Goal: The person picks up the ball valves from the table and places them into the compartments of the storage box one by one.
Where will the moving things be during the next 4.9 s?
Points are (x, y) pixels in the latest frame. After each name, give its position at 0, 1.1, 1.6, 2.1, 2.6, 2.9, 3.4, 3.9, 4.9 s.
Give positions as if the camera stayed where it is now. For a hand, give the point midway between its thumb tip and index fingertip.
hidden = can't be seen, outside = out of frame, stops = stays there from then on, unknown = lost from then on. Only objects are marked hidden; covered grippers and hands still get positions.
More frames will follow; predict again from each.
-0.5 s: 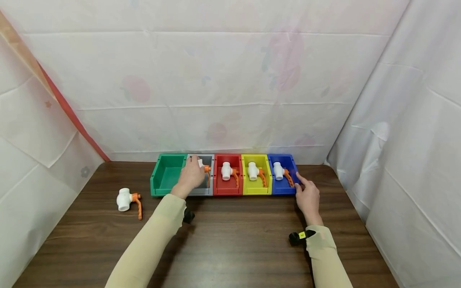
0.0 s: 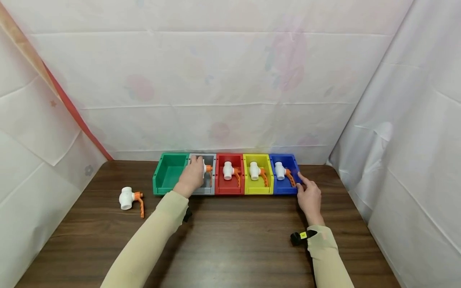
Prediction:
white ball valve with orange handle: (130, 198) (130, 198) (130, 198) (131, 198) (132, 198) (132, 198) (131, 197) (132, 190) (159, 161)
left hand: (196, 169) (197, 174) (196, 169) (153, 173) (128, 199) (128, 201) (126, 203) (129, 193) (154, 165)

